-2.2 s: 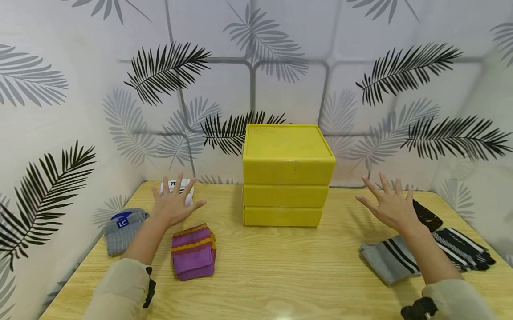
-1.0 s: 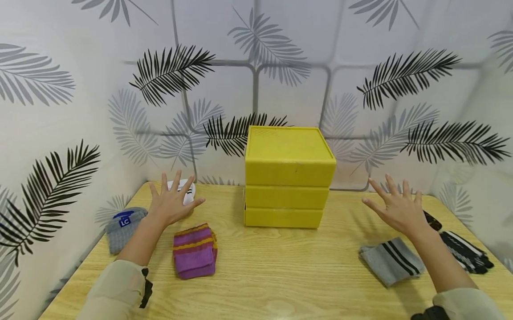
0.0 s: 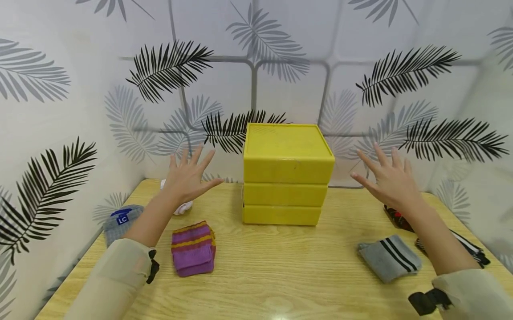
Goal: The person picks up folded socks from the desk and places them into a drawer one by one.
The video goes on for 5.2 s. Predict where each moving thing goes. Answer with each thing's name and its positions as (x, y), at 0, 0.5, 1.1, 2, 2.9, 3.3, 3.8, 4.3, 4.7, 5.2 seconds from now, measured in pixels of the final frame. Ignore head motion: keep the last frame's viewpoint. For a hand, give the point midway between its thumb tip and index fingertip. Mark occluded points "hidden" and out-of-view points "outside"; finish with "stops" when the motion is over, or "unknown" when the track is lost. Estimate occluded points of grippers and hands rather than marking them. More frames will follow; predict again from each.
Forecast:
yellow three-drawer cabinet: (287, 172) (287, 172) (285, 173) (294, 180) (298, 180) (288, 182) (285, 185) (285, 185) stops
yellow drawer with white handle: hidden hidden hidden hidden (252, 172) (264, 189) (273, 186) (268, 184) (282, 186) (291, 186)
left hand: (223, 164) (267, 159) (271, 162) (286, 162) (265, 144) (264, 151) (268, 155) (267, 162) (277, 165) (279, 167)
right hand: (347, 162) (293, 160) (293, 163) (311, 166) (270, 169) (279, 176) (288, 176) (286, 175) (299, 171) (304, 172)

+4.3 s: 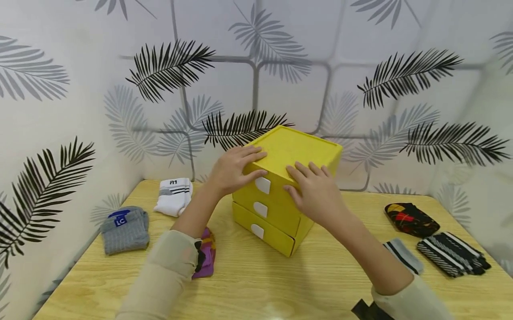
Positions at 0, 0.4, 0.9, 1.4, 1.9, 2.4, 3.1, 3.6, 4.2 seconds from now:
yellow three-drawer cabinet: (285, 186) (285, 184) (288, 183) (291, 186) (296, 190) (300, 189) (298, 184) stops
yellow drawer with white handle: (268, 185) (282, 187) (291, 187) (296, 191) (305, 194) stops
left hand: (267, 162) (277, 166) (280, 169) (282, 171) (289, 174) (285, 160) (270, 143) stops
right hand: (286, 177) (300, 173) (304, 173) (308, 176) (315, 178) (315, 177) unknown

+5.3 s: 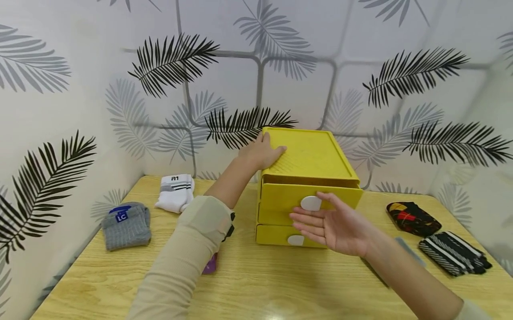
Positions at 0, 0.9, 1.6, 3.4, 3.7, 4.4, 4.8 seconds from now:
yellow drawer with white handle: (309, 200) (318, 224) (321, 239) stops
gray socks with two black stripes: (405, 252) (405, 252) (405, 252) (394, 254) (395, 253) (398, 247) (405, 227)
right hand: (304, 198) (314, 228) (315, 246) (380, 237) unknown

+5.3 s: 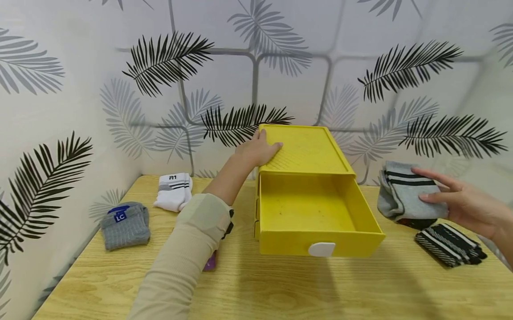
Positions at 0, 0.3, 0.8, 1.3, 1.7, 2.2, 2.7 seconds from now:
gray socks with two black stripes: (410, 193) (403, 175) (345, 182) (306, 201) (295, 204) (289, 208) (287, 209)
right hand: (406, 179) (399, 165) (346, 167) (306, 183) (297, 191) (293, 200) (293, 203)

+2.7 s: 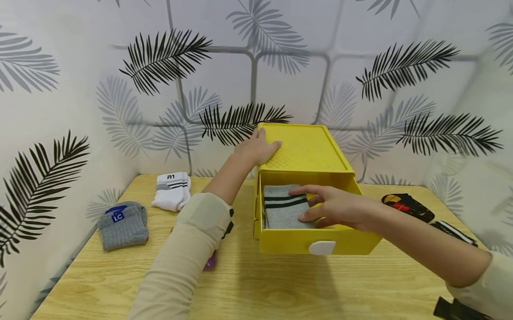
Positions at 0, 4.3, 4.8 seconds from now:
black and white patterned socks: (454, 233) (430, 234) (435, 232)
right hand: (293, 201) (423, 226) (430, 221)

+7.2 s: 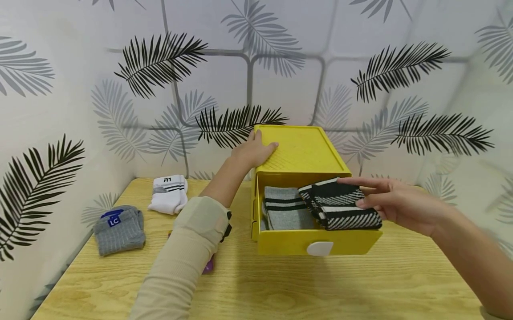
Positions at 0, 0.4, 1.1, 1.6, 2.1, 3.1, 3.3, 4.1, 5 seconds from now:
yellow drawer with white handle: (317, 235) (317, 235) (317, 235) (317, 235) (317, 234) (306, 197) (304, 192) (302, 186) (302, 186)
black and white patterned socks: (340, 205) (327, 204) (325, 208) (325, 208) (325, 208) (325, 208) (325, 208) hidden hidden
right hand: (342, 188) (328, 191) (345, 190) (307, 259) (307, 244) (296, 203) (293, 196) (288, 205) (287, 209)

